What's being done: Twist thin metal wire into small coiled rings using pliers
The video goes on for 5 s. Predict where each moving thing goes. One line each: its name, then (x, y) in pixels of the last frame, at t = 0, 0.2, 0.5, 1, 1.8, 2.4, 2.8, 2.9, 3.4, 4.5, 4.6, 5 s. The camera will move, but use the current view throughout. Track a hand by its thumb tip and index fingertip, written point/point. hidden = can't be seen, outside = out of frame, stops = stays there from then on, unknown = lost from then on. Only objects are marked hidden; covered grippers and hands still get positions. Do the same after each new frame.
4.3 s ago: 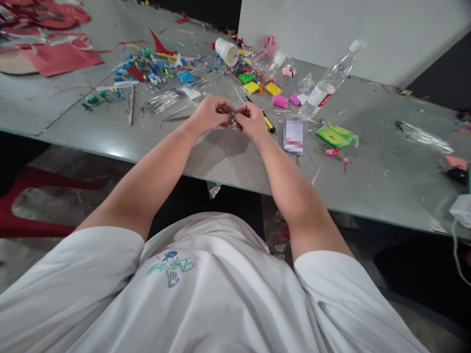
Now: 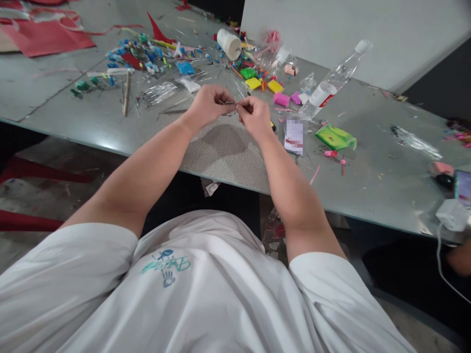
twisted wire ring: (235, 107) (233, 107) (234, 113) (235, 114) (233, 115) (234, 111) (235, 114) (235, 115) (235, 113) (233, 118) (232, 118) (230, 109)
left hand: (235, 109)/(231, 106) (236, 109)/(231, 108) (237, 116)/(232, 111) (236, 118)/(232, 114) (233, 115)/(228, 113) (232, 110)/(231, 111) (233, 115)/(233, 112) (233, 116)/(233, 112) (236, 115)/(236, 114) (231, 121)/(231, 118) (230, 119)/(231, 116) (236, 103)/(228, 101)
right hand: (229, 102)/(236, 108) (230, 102)/(237, 108) (229, 105)/(237, 110) (231, 108)/(238, 113) (234, 114)/(235, 116) (236, 105)/(237, 111) (228, 109)/(237, 116) (227, 110)/(236, 117) (233, 112)/(239, 118) (230, 120)/(237, 122) (228, 117)/(237, 120) (226, 101)/(230, 105)

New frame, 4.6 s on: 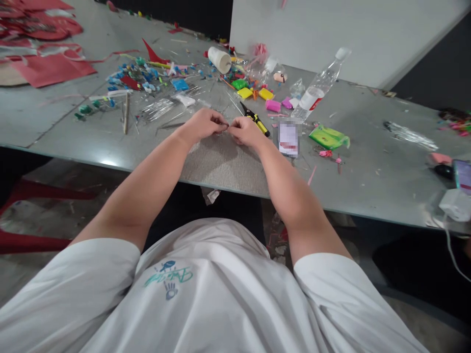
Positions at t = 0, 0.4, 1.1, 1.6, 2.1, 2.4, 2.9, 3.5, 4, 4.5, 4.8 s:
twisted wire ring: (227, 127) (224, 120) (236, 140) (228, 143) (223, 152) stops
thin straight wire piece: hidden hidden hidden hidden (203, 118) (196, 130) (209, 128) (213, 124) stops
left hand: (226, 129)/(226, 127) (230, 114)/(222, 113) (236, 138)/(236, 144) (227, 142)/(227, 149) (202, 136)/(201, 138) (182, 142)/(187, 147) (198, 138)/(201, 146) (203, 126)/(202, 132) (186, 134)/(198, 135) (199, 116)/(211, 120) (176, 111)/(175, 113)
right hand: (223, 127)/(231, 129) (220, 113)/(224, 117) (238, 141)/(238, 145) (227, 144)/(228, 149) (226, 152)/(225, 157) stops

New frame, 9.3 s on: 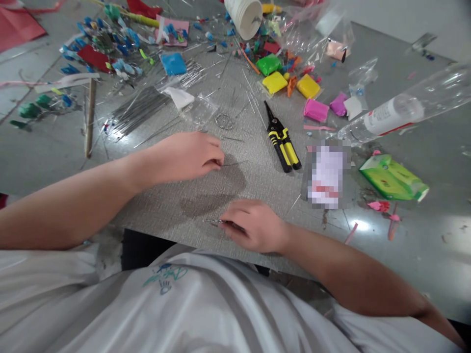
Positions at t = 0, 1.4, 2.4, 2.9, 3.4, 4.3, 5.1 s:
clear bag of white clay: (184, 99) (184, 99) (184, 99) (184, 99) (196, 97) (180, 93) (180, 93)
left hand: (216, 161)/(217, 169) (240, 159)/(237, 137) (231, 146)/(232, 129) (189, 117)/(169, 126) (191, 101)/(194, 102) (217, 150)/(219, 143) (202, 143)/(177, 141)

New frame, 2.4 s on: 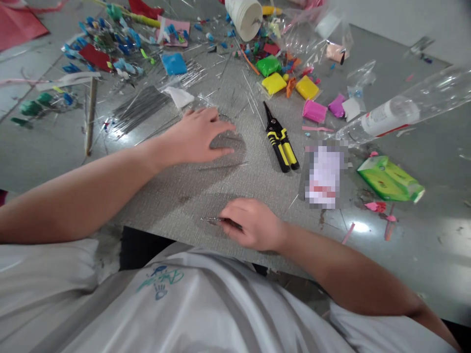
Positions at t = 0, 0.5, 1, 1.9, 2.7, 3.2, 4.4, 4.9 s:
clear bag of white clay: (183, 98) (183, 98) (196, 97) (180, 93) stops
left hand: (230, 145)/(232, 129) (189, 116)/(168, 125) (191, 101)/(194, 102) (217, 149)/(218, 143) (201, 142)/(176, 140) (191, 125)/(177, 123) (199, 114)/(182, 116) (169, 129)/(161, 126)

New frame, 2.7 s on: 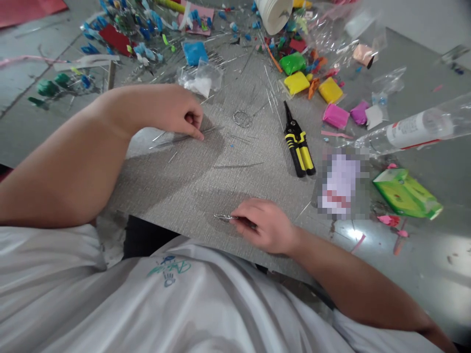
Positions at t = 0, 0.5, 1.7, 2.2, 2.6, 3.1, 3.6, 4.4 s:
left hand: (218, 138)/(191, 133) (207, 119)/(191, 116) (221, 109)/(201, 109) (184, 121)/(175, 117) (185, 128)/(178, 127) (148, 81)/(151, 85) (159, 92)/(155, 98) (160, 95)/(160, 103)

